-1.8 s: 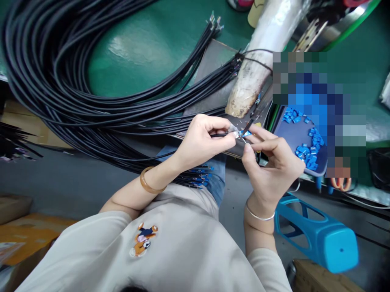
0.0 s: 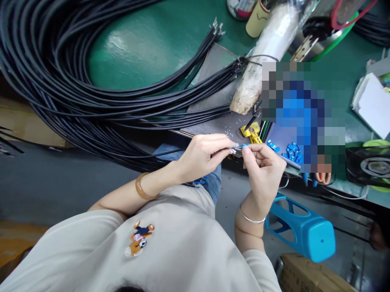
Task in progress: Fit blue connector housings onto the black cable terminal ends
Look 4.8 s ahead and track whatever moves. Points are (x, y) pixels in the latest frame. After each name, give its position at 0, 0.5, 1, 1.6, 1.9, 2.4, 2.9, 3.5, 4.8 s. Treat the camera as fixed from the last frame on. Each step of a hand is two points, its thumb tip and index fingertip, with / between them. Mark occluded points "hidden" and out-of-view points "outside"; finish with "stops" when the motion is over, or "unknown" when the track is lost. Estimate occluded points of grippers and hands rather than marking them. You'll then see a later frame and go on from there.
black cable with blue connector: (234, 149) (228, 152) (229, 141) (230, 134) (231, 132) (230, 132) (231, 133) (231, 133) (223, 147)
left hand: (231, 149)/(238, 152) (235, 156)/(227, 161) (238, 146)/(227, 150) (239, 137)/(233, 143) (240, 134)/(237, 140) (238, 134)/(235, 139) (238, 135)/(235, 141) (240, 135)/(236, 141) (234, 147)/(234, 151)
right hand: (242, 148)/(241, 153) (240, 153)/(238, 155) (241, 152)/(245, 151) (245, 143)/(248, 147) (247, 141)/(249, 143) (245, 142)/(247, 143) (245, 144)/(246, 146) (245, 143)/(246, 148) (251, 148)/(252, 147)

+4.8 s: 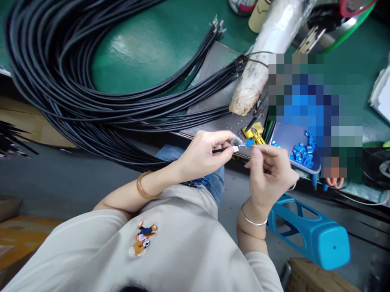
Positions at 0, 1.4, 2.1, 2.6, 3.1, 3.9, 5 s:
black cable with blue connector: (223, 149) (229, 136) (216, 191) hidden hidden hidden hidden
bundle of long black cables with blue connectors: (73, 126) (73, 126) (73, 126) (65, 143) (56, 187) (66, 188) (43, 197)
left hand: (235, 150)/(235, 154) (242, 135)/(238, 144) (195, 190)/(202, 175) (170, 176)/(178, 169) (168, 207)/(185, 188) (166, 209)/(183, 188) (164, 212)/(185, 194)
right hand: (252, 150)/(254, 149) (246, 144)/(247, 143) (285, 178)/(286, 163) (229, 196)/(234, 184) (238, 235)/(241, 212) (242, 246)/(243, 235) (241, 230)/(242, 222)

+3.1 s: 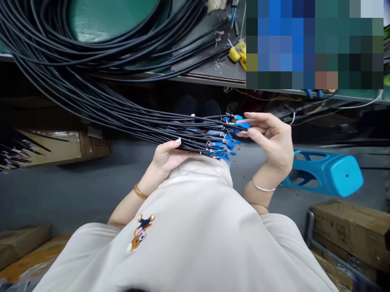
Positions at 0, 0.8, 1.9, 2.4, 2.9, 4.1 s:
bundle of long black cables with blue connectors: (76, 92) (86, 101) (67, 104) (55, 119) (59, 117) (70, 110)
left hand: (182, 140)/(191, 128) (180, 147)/(190, 128) (180, 150)/(193, 133) (177, 157)/(189, 146) (178, 156)/(190, 141) (179, 148)/(193, 135)
right hand: (248, 129)/(246, 116) (255, 147)/(255, 142) (252, 143)/(252, 138) (258, 138)/(258, 133) (225, 164)/(227, 160) (238, 149)/(244, 137)

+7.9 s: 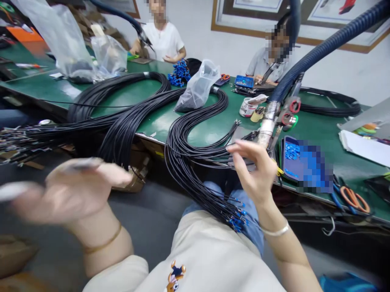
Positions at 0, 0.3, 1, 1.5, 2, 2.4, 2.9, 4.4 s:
short black cable with blue and white ends: hidden hidden hidden hidden (218, 24) (157, 67) (184, 144) (196, 154)
right hand: (239, 160)/(240, 146) (219, 95)/(219, 91) unknown

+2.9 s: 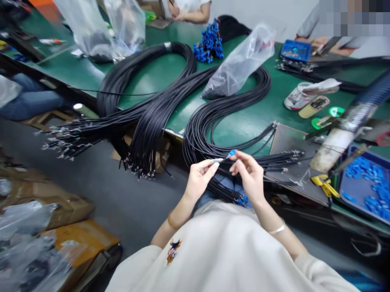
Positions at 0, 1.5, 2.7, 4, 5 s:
short black cable with blue and white ends: (223, 159) (236, 172) (235, 172) (216, 157) (214, 159)
left hand: (220, 165)/(223, 162) (237, 174)/(233, 180) (235, 175)/(231, 185) (189, 164)/(199, 151) (186, 164)/(196, 157)
right hand: (236, 162)/(234, 153) (245, 161)/(244, 169) (244, 161)/(243, 171) (247, 158)/(248, 165) (245, 158)/(248, 166)

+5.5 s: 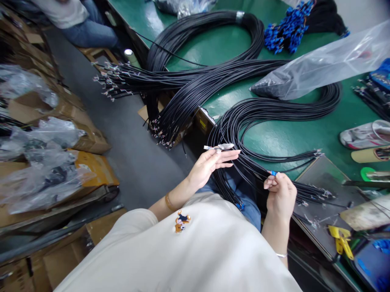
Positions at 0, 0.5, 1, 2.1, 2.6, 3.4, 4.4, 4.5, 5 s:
short black cable with blue and white ends: (247, 160) (246, 159) (247, 158) (242, 171) (237, 170) (206, 38) hidden hidden hidden
left hand: (222, 150)/(234, 150) (221, 150)/(232, 148) (221, 146)/(232, 147) (235, 156)/(234, 165) (237, 157)/(238, 168) (231, 50)/(229, 53) (269, 58)/(278, 47) (264, 55)/(274, 41) (271, 145)/(274, 137)
right hand: (276, 172)/(274, 182) (275, 172)/(273, 182) (276, 173)/(273, 181) (279, 177)/(274, 184) (278, 177)/(274, 184) (278, 178)/(270, 185) (280, 179)/(271, 186) (281, 179)/(271, 186) (341, 277)/(329, 263)

